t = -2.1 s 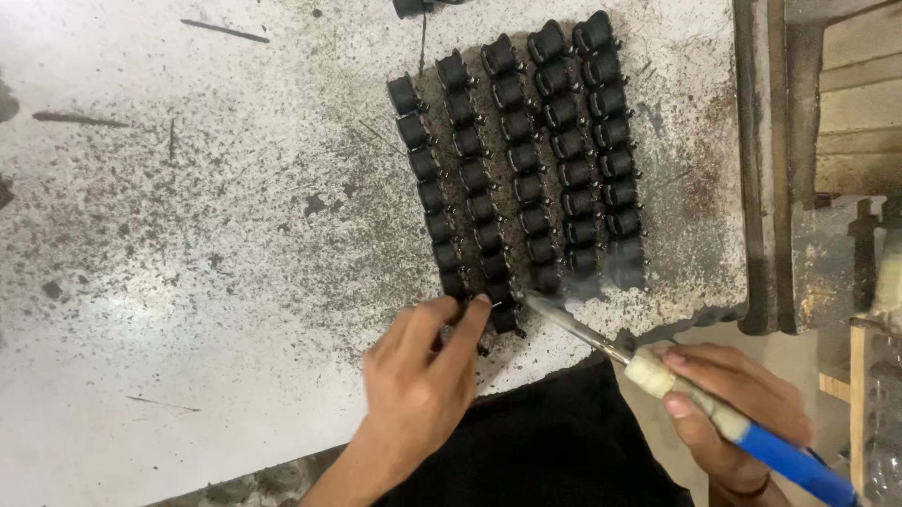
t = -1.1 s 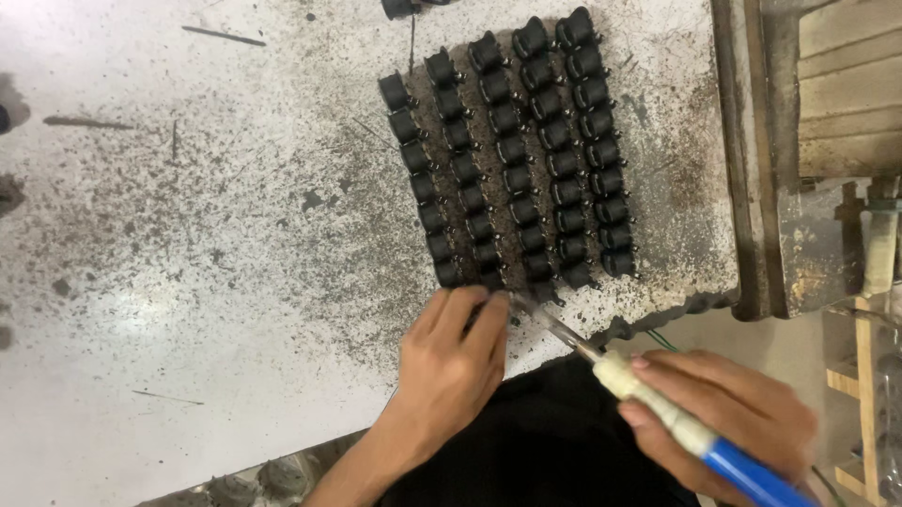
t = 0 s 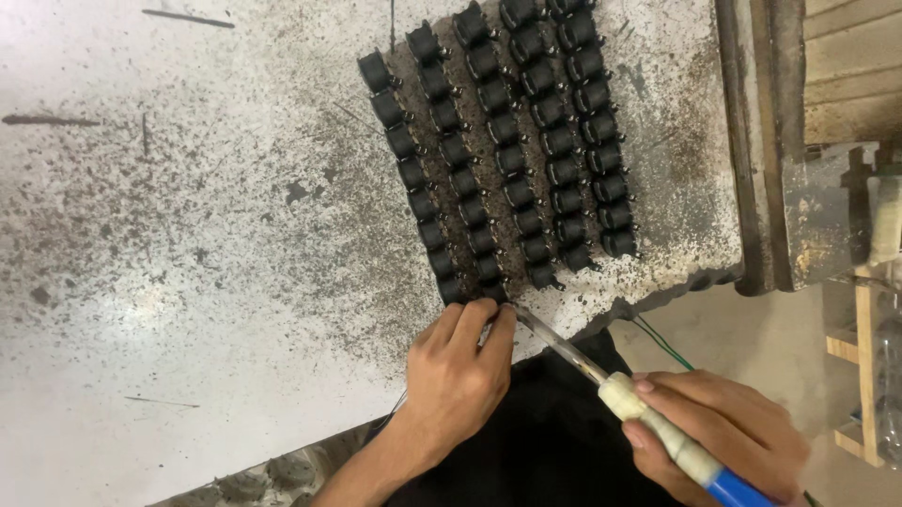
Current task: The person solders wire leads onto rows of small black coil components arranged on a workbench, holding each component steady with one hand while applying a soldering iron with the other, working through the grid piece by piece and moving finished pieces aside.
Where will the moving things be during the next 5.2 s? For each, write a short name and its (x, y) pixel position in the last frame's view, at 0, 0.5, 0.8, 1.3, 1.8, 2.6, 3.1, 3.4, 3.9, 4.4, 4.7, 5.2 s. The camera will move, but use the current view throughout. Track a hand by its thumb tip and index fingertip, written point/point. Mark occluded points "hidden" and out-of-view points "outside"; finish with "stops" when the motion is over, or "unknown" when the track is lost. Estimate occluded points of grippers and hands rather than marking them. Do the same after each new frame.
soldering iron with blue handle: (655, 427) (793, 334) (876, 316) (840, 208) stops
soldering iron with teal collar and taped handle: hidden (897, 211) (897, 211) outside (789, 363) (621, 301) (614, 406) (608, 407) (636, 377) (598, 387) (588, 393) (618, 357)
thin solder wire: (512, 307) (560, 439) (596, 371) (660, 395) (731, 421) (527, 471) (454, 343) (459, 339) (407, 386) (453, 309) (440, 319) (443, 306)
left hand: (496, 335)/(504, 311) (524, 417)/(542, 423) (594, 362)/(598, 353) (596, 343)/(612, 341) (713, 415)/(724, 413) (499, 472)/(515, 465) (435, 367)/(444, 345) (444, 360)/(449, 344) (393, 376)/(394, 362) (429, 341)/(441, 312) (423, 343)/(424, 317) (423, 353)/(432, 311)
right hand: (619, 419)/(640, 384) (856, 351)/(833, 328) outside outside (838, 403)/(890, 397) (708, 332)/(638, 275) (594, 419)/(608, 391) (582, 414)/(596, 387) (605, 392)/(619, 358) (565, 386)/(579, 362) (554, 406)/(568, 388) (590, 362)/(608, 332)

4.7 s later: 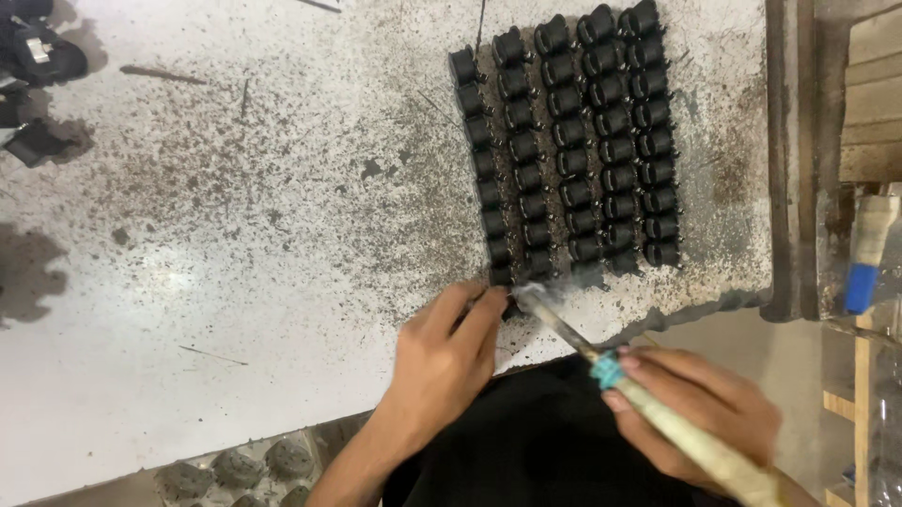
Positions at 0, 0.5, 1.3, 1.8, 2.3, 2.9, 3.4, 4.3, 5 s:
soldering iron with teal collar and taped handle: (629, 389) (657, 359) (671, 331) (647, 315) (663, 302) (649, 276) (612, 295) (652, 305) (668, 244)
thin solder wire: (510, 293) (509, 285) (493, 270) (501, 232) (495, 239) (494, 203) (500, 204) (496, 236) (466, 189)
left hand: (490, 316)/(498, 288) (482, 329)/(500, 287) (471, 296)/(486, 257) (472, 261)/(486, 235) (469, 264)/(484, 230) (472, 230)/(477, 208) (481, 230)/(486, 208) (482, 256)/(488, 237) (419, 235)/(434, 192)
right hand: (605, 391)/(623, 372) (640, 354)/(660, 326) (642, 325)/(659, 300) (617, 307)/(637, 279) (632, 297)/(650, 266) (620, 270)/(639, 245) (577, 292)/(586, 292) (621, 301)/(642, 270) (648, 245)/(662, 212)

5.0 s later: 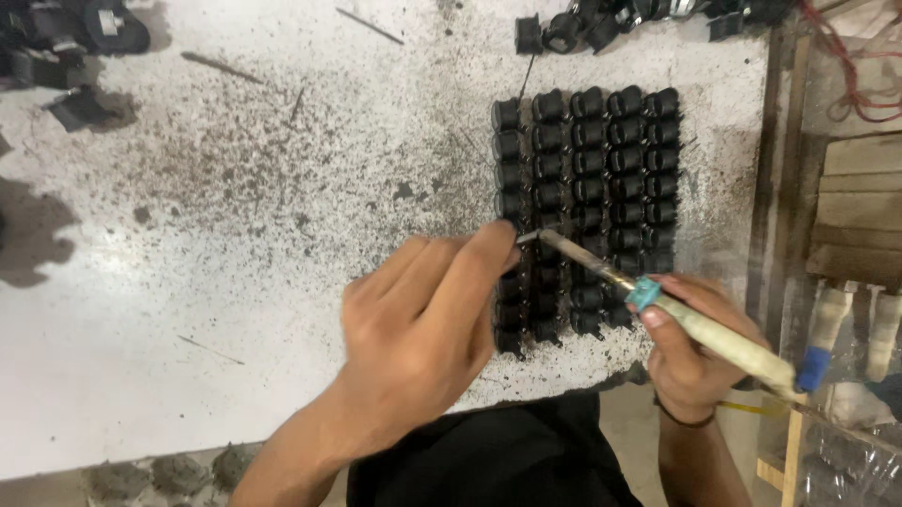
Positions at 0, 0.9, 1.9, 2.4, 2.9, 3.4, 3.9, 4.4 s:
soldering iron with teal collar and taped handle: (668, 307) (625, 298) (640, 257) (639, 256) (667, 232) (647, 214) (641, 213) (663, 181)
thin solder wire: (526, 237) (523, 215) (519, 186) (521, 184) (529, 146) (519, 156) (526, 151) (512, 96)
left hand: (472, 269)/(498, 235) (503, 238)/(509, 223) (497, 210)/(508, 192) (494, 211)/(504, 191) (488, 175)/(507, 159) (487, 186)/(501, 158) (500, 181)/(510, 162) (475, 122)/(503, 77)
right hand: (658, 307)/(673, 280) (601, 291)/(621, 267) (619, 259)/(641, 229) (613, 255)/(634, 226) (648, 235)/(666, 207) (624, 220)/(642, 191) (616, 214)/(634, 181) (655, 191)/(667, 161)

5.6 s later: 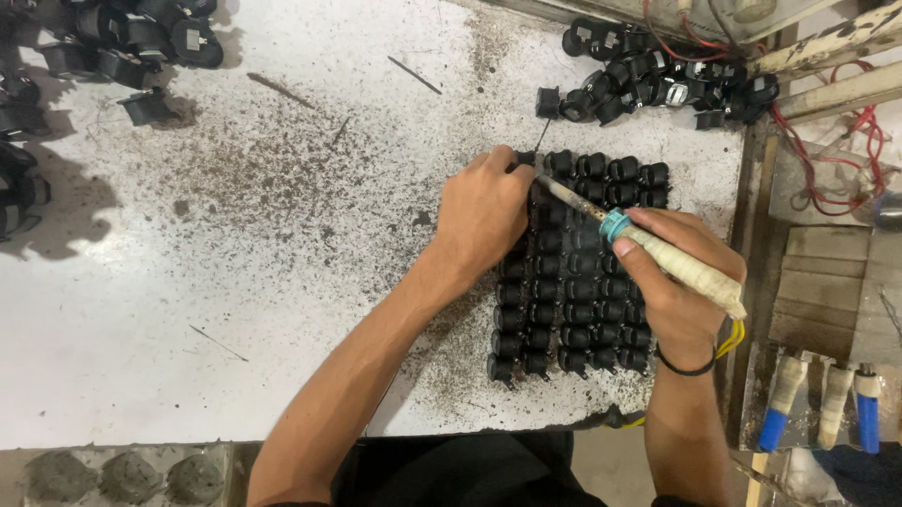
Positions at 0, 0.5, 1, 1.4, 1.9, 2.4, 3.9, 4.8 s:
soldering iron with teal collar and taped handle: (636, 237) (647, 239) (751, 382) (756, 417) (636, 448) (608, 470) (610, 465) (610, 440)
thin solder wire: (534, 172) (529, 141) hidden hidden hidden hidden hidden hidden
left hand: (510, 198)/(522, 180) (512, 153)/(510, 146) (551, 173)/(561, 145) (595, 201)/(606, 167) (513, 366)/(539, 359) (507, 398)/(521, 389) (509, 397)/(518, 384) (512, 362)/(524, 356)
right hand: (620, 242)/(636, 215) (632, 242)/(648, 217) (748, 386)/(761, 361) (800, 439)/(755, 384) (645, 447)/(632, 412) (601, 464)/(602, 434) (608, 460)/(604, 426) (606, 437)/(602, 407)

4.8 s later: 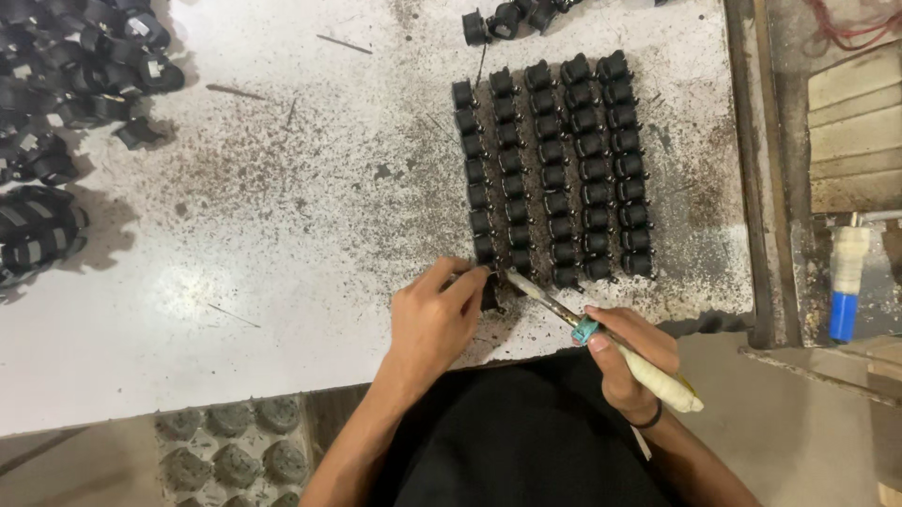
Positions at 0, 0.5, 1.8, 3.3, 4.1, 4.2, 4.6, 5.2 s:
soldering iron with teal collar and taped handle: (603, 341) (603, 332) (602, 343) (600, 306) (590, 313) (592, 313) (599, 284) (587, 280)
left hand: (479, 279)/(485, 268) (478, 292)/(491, 272) (484, 281)/(486, 268) (470, 260)/(479, 242) (470, 257)/(478, 243) (472, 256)/(478, 247) (441, 235)/(468, 187) (463, 234)/(474, 225)
right hand: (596, 337)/(592, 311) (604, 326)/(591, 304) (596, 339)/(590, 316) (604, 303)/(594, 277) (586, 311)/(582, 283) (586, 310)/(584, 286) (599, 284)/(592, 259) (589, 278)/(580, 254)

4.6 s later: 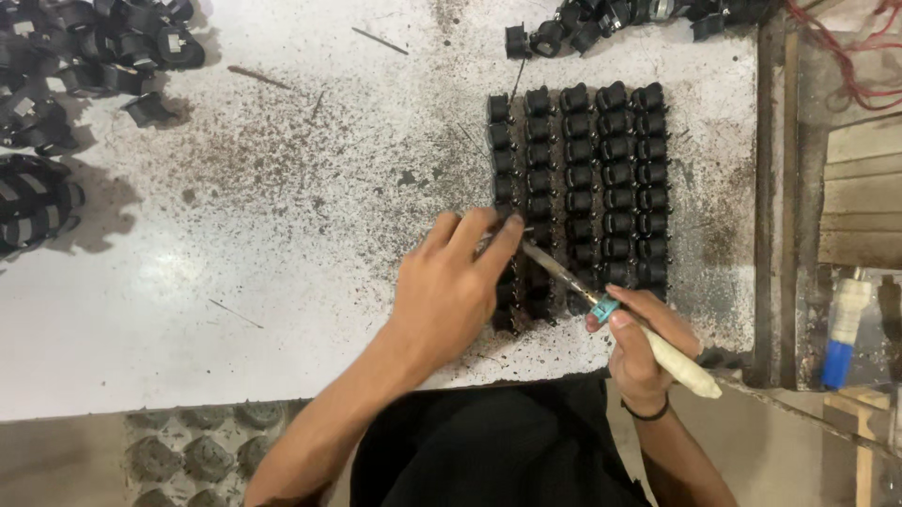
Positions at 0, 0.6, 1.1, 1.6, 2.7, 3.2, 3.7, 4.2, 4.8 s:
soldering iron with teal collar and taped handle: (620, 318) (609, 313) (620, 310) (612, 317) (613, 289) (617, 278) (617, 278) (611, 280) (655, 269)
left hand: (480, 260)/(516, 216) (490, 254)/(501, 246) (494, 254)/(499, 249) (490, 251)/(500, 243) (483, 228)/(501, 208) (489, 230)/(502, 213) (487, 225)/(496, 217) stops
right hand: (621, 318)/(615, 292) (612, 311)/(604, 286) (621, 305)/(615, 282) (614, 314)/(607, 287) (610, 280)/(605, 257) (617, 271)/(607, 250) (620, 268)/(610, 249) (610, 275)/(604, 252) (662, 261)/(656, 239)

